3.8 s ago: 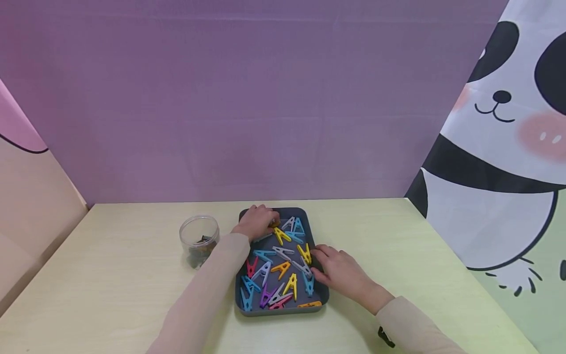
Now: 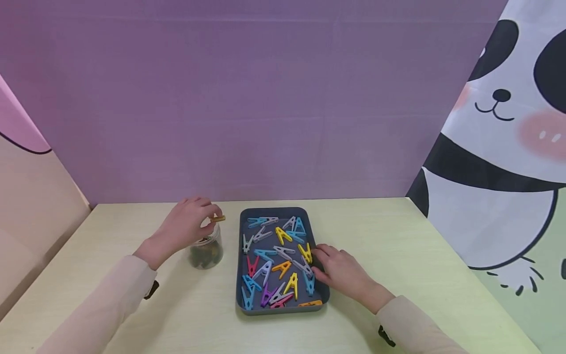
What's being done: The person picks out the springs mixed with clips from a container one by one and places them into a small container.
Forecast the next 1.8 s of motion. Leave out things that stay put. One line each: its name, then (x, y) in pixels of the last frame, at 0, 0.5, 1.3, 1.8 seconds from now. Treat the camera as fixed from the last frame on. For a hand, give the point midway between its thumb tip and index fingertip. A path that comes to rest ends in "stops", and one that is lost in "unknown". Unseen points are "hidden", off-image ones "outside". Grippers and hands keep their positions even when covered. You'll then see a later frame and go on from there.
small golden spring: hidden (206, 225) (200, 236) hidden

